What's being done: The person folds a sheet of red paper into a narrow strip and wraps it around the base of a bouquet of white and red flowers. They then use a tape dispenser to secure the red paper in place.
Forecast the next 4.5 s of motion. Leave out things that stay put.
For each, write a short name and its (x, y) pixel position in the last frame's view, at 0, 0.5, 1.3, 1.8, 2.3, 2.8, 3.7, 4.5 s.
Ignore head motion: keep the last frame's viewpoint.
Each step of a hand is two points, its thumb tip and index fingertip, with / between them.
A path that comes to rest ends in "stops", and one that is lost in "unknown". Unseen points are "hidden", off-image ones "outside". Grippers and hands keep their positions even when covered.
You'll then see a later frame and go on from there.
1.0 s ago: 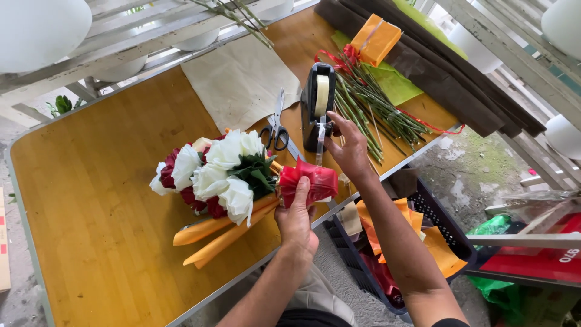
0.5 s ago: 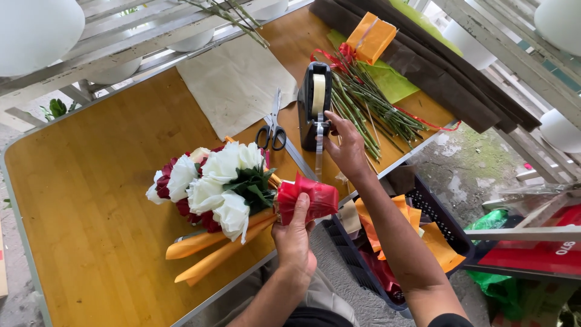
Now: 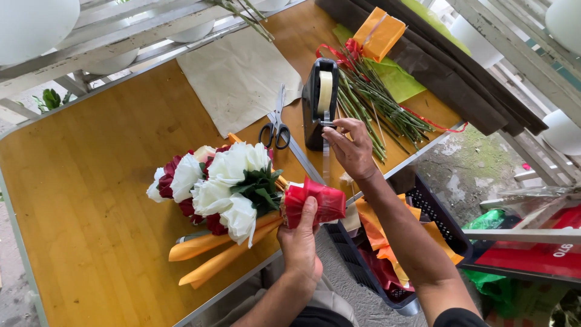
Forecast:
bouquet of white and red flowers with red paper wrap: (238, 193) (238, 191) (242, 204) (238, 203) (229, 199) (198, 161) (220, 162) (215, 171)
strip of clear tape: (326, 158) (326, 159) (330, 162) (325, 169) (320, 177) hidden hidden hidden
left hand: (314, 202)/(310, 202) (312, 202)/(311, 201) (315, 219)/(312, 213) (313, 216)/(312, 212) (301, 215)/(298, 208) (273, 162)/(268, 165) (295, 176)/(288, 179) (292, 185)/(286, 184)
right hand: (325, 135)/(324, 129) (325, 135)/(324, 130) (324, 132)/(324, 130) (323, 141)/(322, 139) (316, 151)/(317, 148) (288, 194)/(292, 190) (295, 195)/(291, 207) (311, 194)/(328, 173)

